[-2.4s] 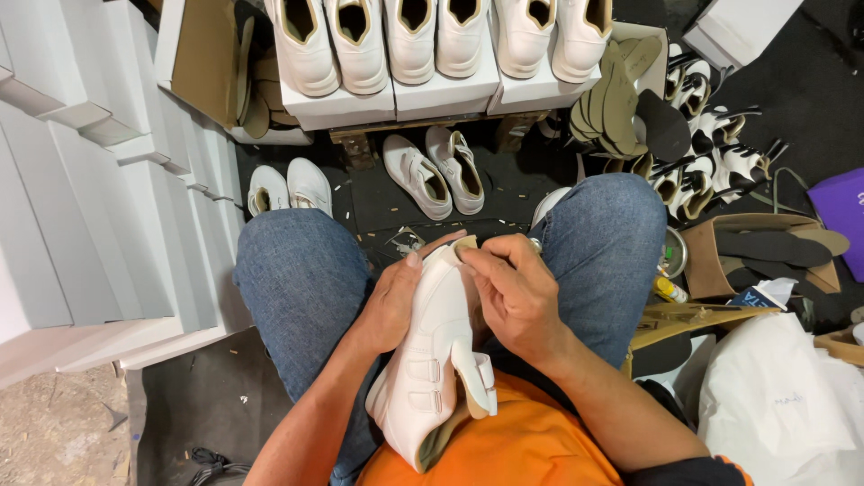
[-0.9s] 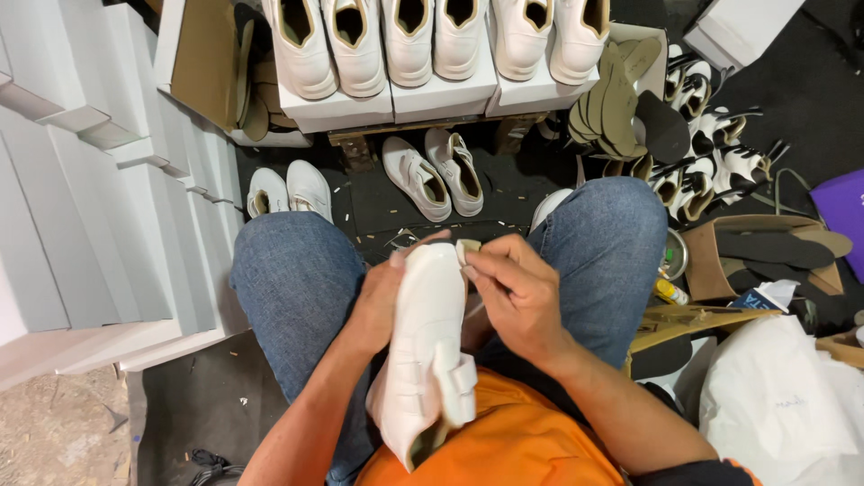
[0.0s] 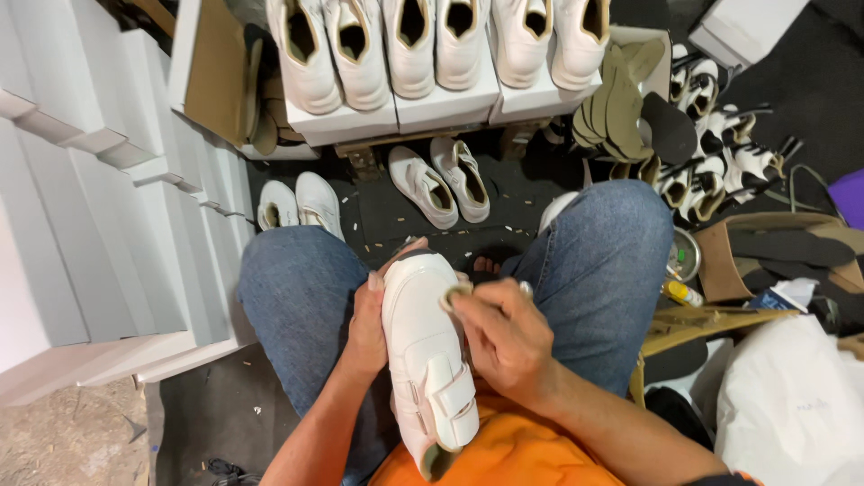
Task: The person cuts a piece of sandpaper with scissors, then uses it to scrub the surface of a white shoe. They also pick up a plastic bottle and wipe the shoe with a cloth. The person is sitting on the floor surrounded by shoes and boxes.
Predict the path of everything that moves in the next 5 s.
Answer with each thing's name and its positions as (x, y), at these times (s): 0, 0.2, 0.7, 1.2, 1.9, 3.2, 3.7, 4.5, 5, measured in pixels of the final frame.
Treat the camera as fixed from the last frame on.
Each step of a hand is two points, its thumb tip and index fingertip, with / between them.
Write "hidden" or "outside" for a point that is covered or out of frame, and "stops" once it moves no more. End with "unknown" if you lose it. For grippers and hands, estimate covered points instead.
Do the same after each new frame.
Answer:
white sneaker with velcro straps: (428, 359) (430, 363) (435, 356) (439, 354) (443, 353) (442, 353) (442, 354) (446, 356) (436, 355)
small folded strip of sandpaper: (458, 293) (453, 287) (456, 280) (454, 280) (454, 279) (463, 282) (462, 284) (446, 277) (464, 293)
left hand: (372, 283)/(422, 251) (371, 291)/(420, 255) (375, 296)/(422, 258) (377, 301)/(421, 260) (378, 299)/(426, 257) (384, 293)/(428, 257) (391, 294)/(436, 258) (404, 286)/(446, 257) (382, 277)/(426, 249)
right hand: (462, 308)/(453, 305) (456, 301)/(444, 299) (462, 300)/(451, 300) (460, 299)/(451, 296) (461, 296)/(451, 299) (469, 282)/(473, 289) (470, 285)/(471, 292) (464, 273)/(456, 279) (468, 297)/(466, 303)

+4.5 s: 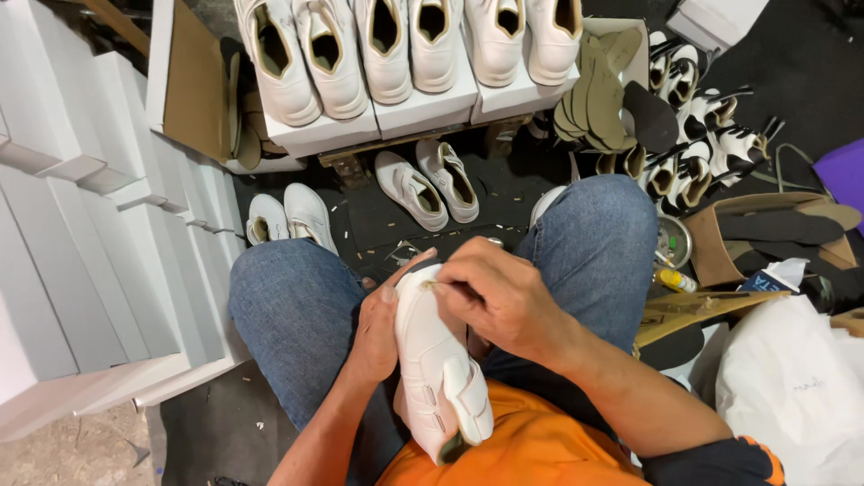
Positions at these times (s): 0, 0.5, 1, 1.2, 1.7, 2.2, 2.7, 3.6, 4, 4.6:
white sneaker with velcro straps: (436, 362) (426, 361) (418, 365) (424, 364) (423, 365) (429, 370) (416, 367) stops
small folded strip of sandpaper: (429, 285) (449, 299) (435, 297) (429, 282) (433, 284) (426, 264) (436, 301) (436, 299) (417, 292) (405, 286)
left hand: (390, 295)/(432, 264) (369, 287)/(412, 257) (369, 286)/(410, 254) (374, 286)/(415, 257) (372, 292)/(415, 264) (381, 289)/(421, 265) (372, 280)/(413, 265) (378, 283)/(421, 267) (379, 283)/(422, 264) (358, 299)/(403, 270)
right hand: (447, 280)/(440, 286) (453, 303)/(452, 309) (443, 298)/(441, 302) (441, 286)/(436, 292) (445, 288)/(441, 293) (439, 269)/(432, 278) (445, 305)/(445, 303) (444, 305)/(444, 302) (437, 297)/(427, 295) (428, 301)/(418, 296)

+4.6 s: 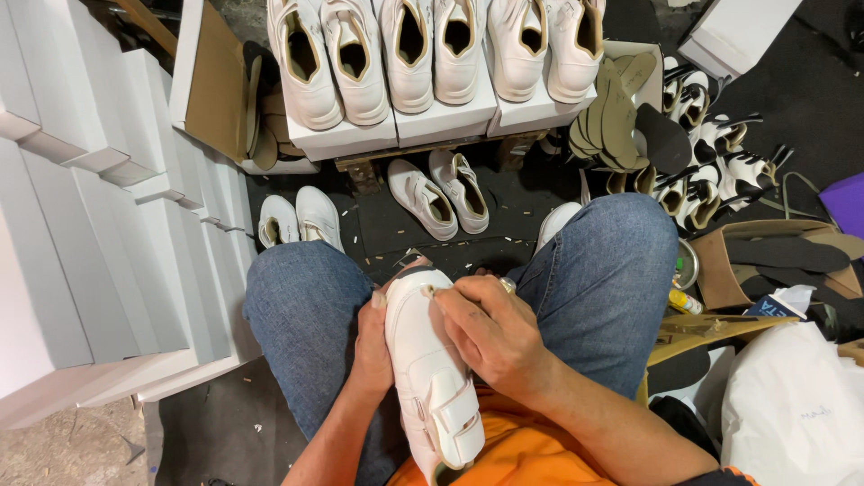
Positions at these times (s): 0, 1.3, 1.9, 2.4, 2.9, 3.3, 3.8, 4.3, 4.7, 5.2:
white sneaker with velcro straps: (431, 373) (396, 384) (399, 374) (408, 375) (411, 371) (413, 368) (415, 366) stops
small folded strip of sandpaper: (429, 290) (379, 342) (386, 358) (403, 338) (413, 332) (410, 346) (407, 356) (409, 350) (406, 363) (406, 349)
left hand: (378, 302)/(420, 275) (339, 390)/(359, 335) (360, 403)/(366, 350) (365, 393)/(370, 341) (380, 401)/(383, 350) (396, 404)/(394, 356) stops
right hand: (451, 306)/(442, 301) (404, 351)/(391, 350) (407, 360)/(400, 355) (416, 339)/(407, 334) (423, 346)/(419, 340) (426, 350)/(418, 347) (422, 361)/(415, 356) (423, 360)/(415, 356) (427, 357)/(416, 358) (421, 362)/(413, 358)

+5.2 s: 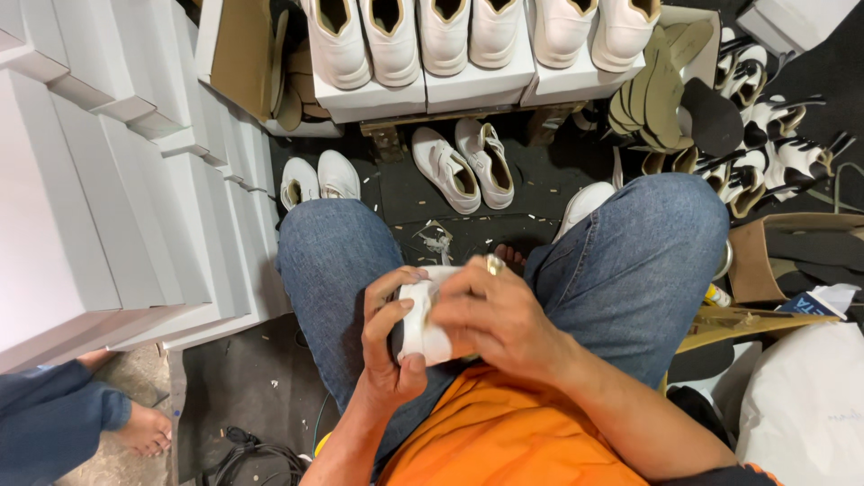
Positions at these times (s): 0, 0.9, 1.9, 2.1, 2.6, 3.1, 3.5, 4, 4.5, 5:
white sneaker with velcro straps: (435, 328) (438, 330) (443, 335) (442, 336) (441, 340) (443, 340) (440, 348) (430, 347) (434, 345) (441, 342)
small folded strip of sandpaper: (428, 317) (438, 294) (427, 279) (423, 284) (408, 290) (412, 287) (411, 292) (414, 290) (398, 299) (417, 291)
left hand: (415, 366)/(413, 319) (408, 362)/(406, 316) (381, 341)/(396, 298) (376, 329)/(397, 291) (375, 324)/(398, 289) (378, 322)/(404, 283) stops
right hand: (442, 331)/(434, 327) (443, 310)/(436, 306) (441, 295)/(429, 282) (433, 298)/(418, 275) (417, 292)/(416, 289) (425, 289)/(416, 287) (422, 294)/(417, 292) (423, 291)/(416, 295) (411, 296)/(405, 297) (425, 294)/(420, 294)

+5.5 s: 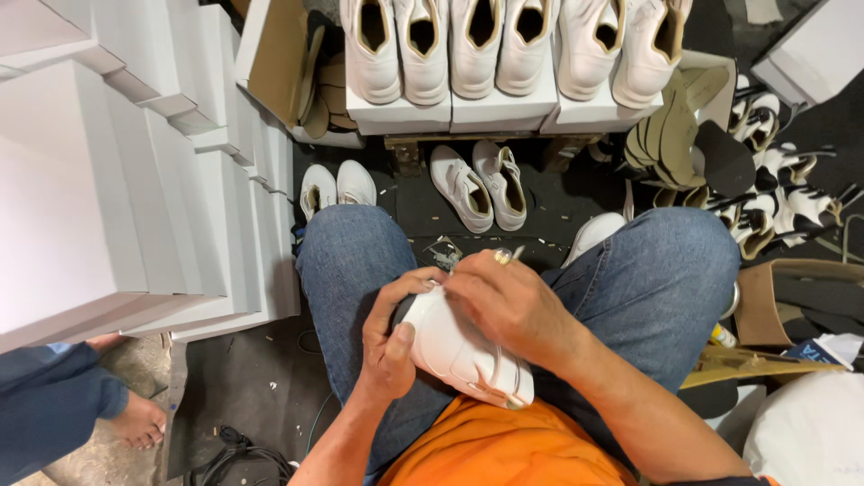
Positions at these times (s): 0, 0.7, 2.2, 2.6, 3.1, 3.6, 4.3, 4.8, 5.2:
white sneaker with velcro straps: (463, 351) (460, 345) (449, 362) (472, 365) (479, 363) (483, 360) (484, 361) (471, 359) (468, 365)
small folded strip of sandpaper: (444, 288) (443, 280) (445, 282) (434, 278) (443, 311) (450, 300) (439, 297) (468, 259) (471, 274)
left hand: (410, 330)/(434, 297) (404, 284)/(441, 267) (390, 270)/(432, 261) (426, 258)/(468, 249) (440, 260)/(476, 254) (442, 259)/(479, 252) (423, 258)/(472, 251) (417, 267)/(461, 241) (418, 268)/(463, 249)
right hand: (450, 300)/(442, 297) (451, 277)/(444, 282) (453, 280)/(452, 284) (437, 291)/(433, 300) (452, 324)/(448, 338) (449, 325)/(449, 335) (448, 288)/(445, 292) (477, 277)/(471, 264) (472, 290)/(474, 278)

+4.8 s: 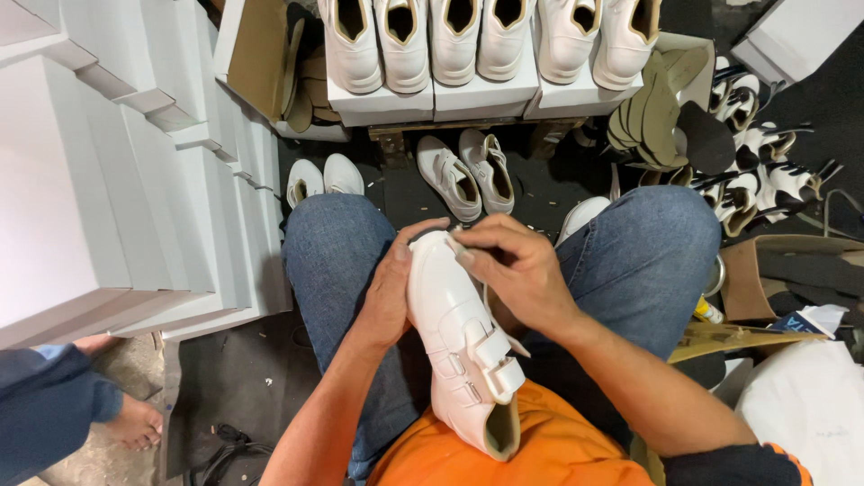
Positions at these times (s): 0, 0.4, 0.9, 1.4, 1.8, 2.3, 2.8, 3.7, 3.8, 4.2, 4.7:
white sneaker with velcro straps: (459, 340) (456, 348) (453, 338) (454, 344) (458, 342) (460, 346) (384, 337) (368, 310) (369, 306) (380, 317) (394, 323)
small folded strip of sandpaper: (452, 243) (454, 256) (482, 328) (472, 326) (443, 316) (472, 266) (431, 324) (403, 294) (403, 282) (394, 270) (407, 286)
left hand: (402, 252)/(445, 226) (404, 254)/(448, 235) (410, 250)/(456, 230) (418, 253)/(464, 236) (422, 248)/(471, 229) (416, 248)/(462, 231) (384, 217)/(417, 226) (344, 364)/(360, 313) (343, 366)/(363, 315) (413, 360)/(400, 334) (447, 358)/(454, 338)
right hand: (462, 260)/(456, 248) (455, 271)/(457, 259) (481, 335)/(479, 325) (476, 341)/(471, 335) (454, 330)/(447, 333) (484, 277)/(476, 270) (434, 332)/(443, 318) (410, 305)/(406, 291) (409, 298)/(408, 283) (405, 293)/(397, 287) (424, 308)/(414, 296)

